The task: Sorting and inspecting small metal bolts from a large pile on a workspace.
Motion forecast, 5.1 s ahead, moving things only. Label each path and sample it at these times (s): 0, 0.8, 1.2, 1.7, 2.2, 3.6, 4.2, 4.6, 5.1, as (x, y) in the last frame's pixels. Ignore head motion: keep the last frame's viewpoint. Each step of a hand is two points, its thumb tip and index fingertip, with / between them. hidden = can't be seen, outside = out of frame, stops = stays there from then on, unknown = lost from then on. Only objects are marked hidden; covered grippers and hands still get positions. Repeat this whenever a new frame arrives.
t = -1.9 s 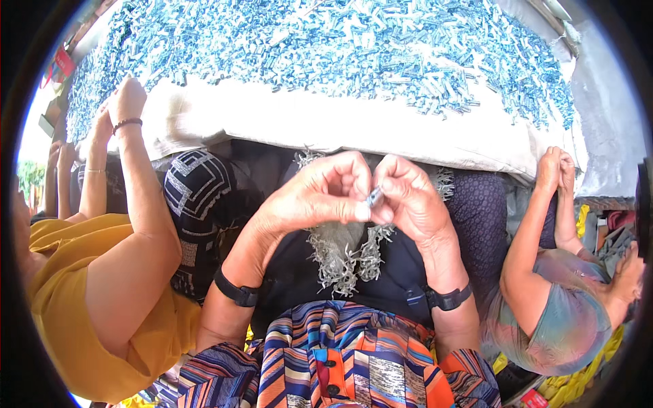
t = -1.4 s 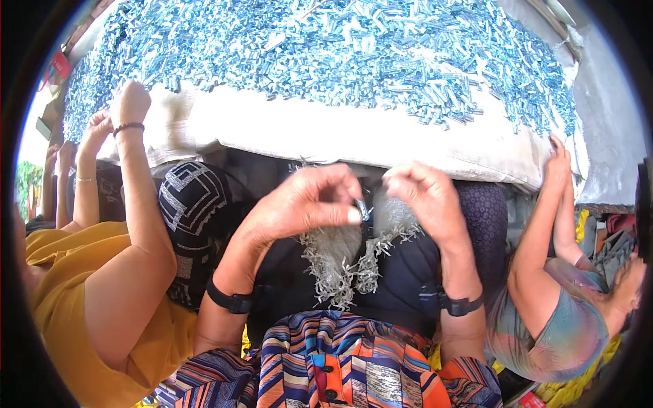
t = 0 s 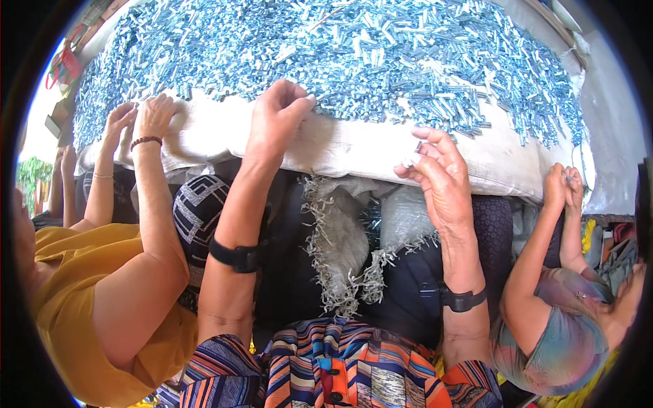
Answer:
blue-silver metal bolt sleeve: (414, 155) (388, 172) (392, 185) (390, 213) hidden hidden hidden hidden hidden
blue-silver metal bolt sleeve: hidden hidden hidden hidden hidden (402, 155) (397, 178) (393, 187) (388, 190)
small metal cone nut: hidden hidden hidden hidden hidden (367, 146) (386, 177) hidden hidden
left hand: (308, 101)/(302, 100) (368, 171)/(375, 167) (374, 184)/(375, 184) (381, 221)/(378, 214) (291, 118)/(288, 107) (359, 145)/(362, 142) (380, 176)/(380, 172) (375, 184)/(377, 180) (378, 189)/(374, 185)
right hand: (415, 154)/(414, 140) (410, 169)/(405, 168) (414, 181)/(406, 184) (406, 198)/(396, 206) (411, 177)/(412, 181) (411, 151)/(403, 139) (419, 170)/(414, 172) (418, 179)/(408, 183) (407, 185)/(404, 190)

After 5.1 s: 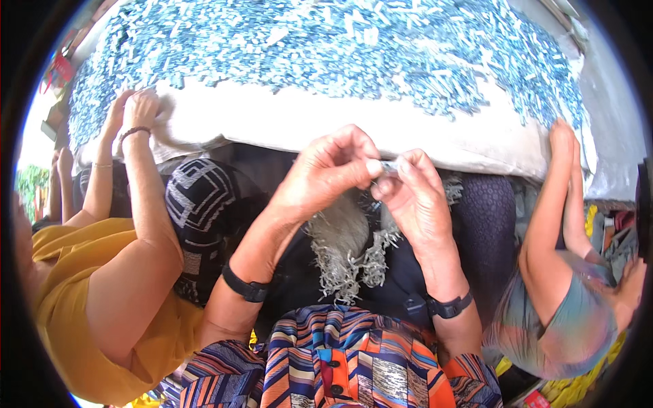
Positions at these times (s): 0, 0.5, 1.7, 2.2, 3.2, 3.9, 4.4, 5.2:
blue-silver metal bolt sleeve: (389, 166) (401, 182) hidden hidden hidden hidden hidden hidden
blue-silver metal bolt sleeve: hidden hidden (457, 92) (398, 148) (398, 160) (400, 191) (393, 189) hidden
small metal cone nut: hidden hidden (337, 108) (383, 144) hidden hidden hidden hidden
left hand: (378, 165)/(374, 161) (297, 111)/(294, 111) (329, 109)/(331, 106) (375, 141)/(379, 138) (381, 159)/(382, 154) (392, 196)/(390, 188) (382, 187)/(385, 183) (351, 86)/(342, 75)
right hand: (408, 162)/(406, 167) (418, 172)/(416, 173) (458, 90)/(459, 91) (420, 149)/(415, 149) (420, 161)/(419, 163) (418, 182)/(415, 187) (409, 182)/(410, 184) (404, 168)/(410, 168)

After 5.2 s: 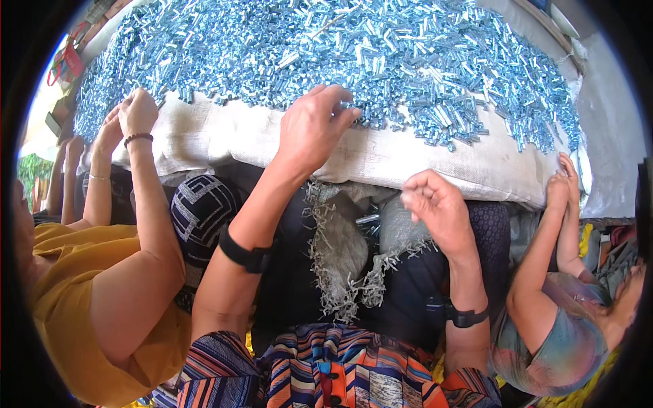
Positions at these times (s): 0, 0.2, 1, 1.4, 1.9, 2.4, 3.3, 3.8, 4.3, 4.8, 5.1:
blue-silver metal bolt sleeve: hidden hidden (395, 153) (397, 196) (407, 202) (402, 204) (385, 230) hidden hidden hidden hidden
blue-silver metal bolt sleeve: hidden hidden hidden hidden hidden hidden hidden hidden hidden (383, 165) (392, 192)
small metal cone nut: hidden hidden (375, 148) (393, 185) (396, 202) hidden hidden hidden hidden hidden hidden
small metal cone nut: hidden hidden hidden hidden hidden hidden hidden hidden (350, 129) (366, 160) (385, 190)
left hand: (354, 114)/(346, 102) (356, 105)/(348, 100) (365, 143)/(372, 140) (382, 179)/(388, 180) (390, 199)/(395, 194) (390, 209)/(390, 202) (348, 151)/(345, 139) (354, 138)/(352, 130) (349, 133)/(351, 128) (356, 158)/(362, 153) (378, 187)/(382, 184)
right hand: (403, 196)/(407, 195) (404, 132)/(413, 132) (411, 160)/(401, 156) (400, 204)/(392, 191) (429, 196)/(423, 199) (422, 201)/(416, 205) (396, 221)/(393, 224) (402, 127)/(405, 131) (384, 81)/(386, 77) (393, 168)/(389, 166) (403, 196)/(400, 194)

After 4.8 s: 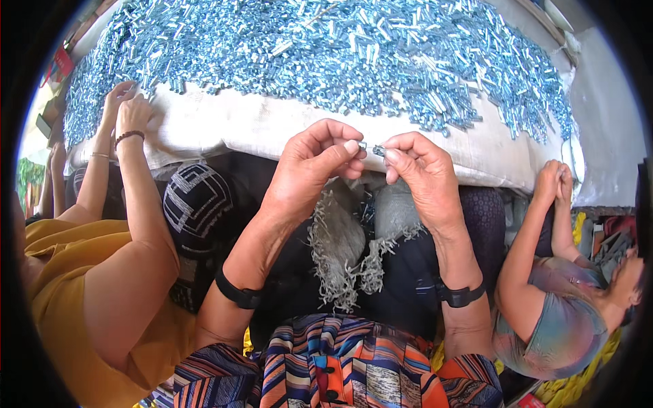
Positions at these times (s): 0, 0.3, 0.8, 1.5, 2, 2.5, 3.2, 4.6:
blue-silver metal bolt sleeve: (380, 151) (389, 178) (393, 212) hidden hidden hidden hidden hidden
blue-silver metal bolt sleeve: hidden hidden hidden hidden (435, 112) (441, 133) (410, 182) hidden
small metal cone nut: (362, 146) (383, 175) hidden hidden hidden hidden hidden hidden
left hand: (352, 144)/(357, 139) (375, 173)/(379, 169) (389, 208)/(389, 198) (321, 100)/(316, 91) (316, 100)/(306, 95) (335, 122)/(334, 120) (392, 180)/(395, 174) (369, 118)/(357, 111)
right hand: (390, 153)/(385, 152) (401, 181)/(397, 180) (403, 213)/(399, 210) (412, 187)/(408, 187) (432, 116)/(433, 109) (432, 137)/(431, 126) (430, 181)/(431, 181) (442, 150)/(444, 148)

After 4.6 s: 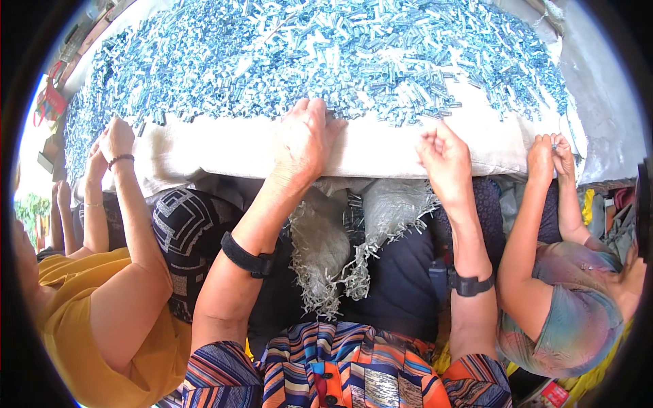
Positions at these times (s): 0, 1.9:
left hand: (337, 122)/(324, 116) (367, 201)/(363, 203)
right hand: (418, 143)/(420, 141) (402, 198)/(402, 197)

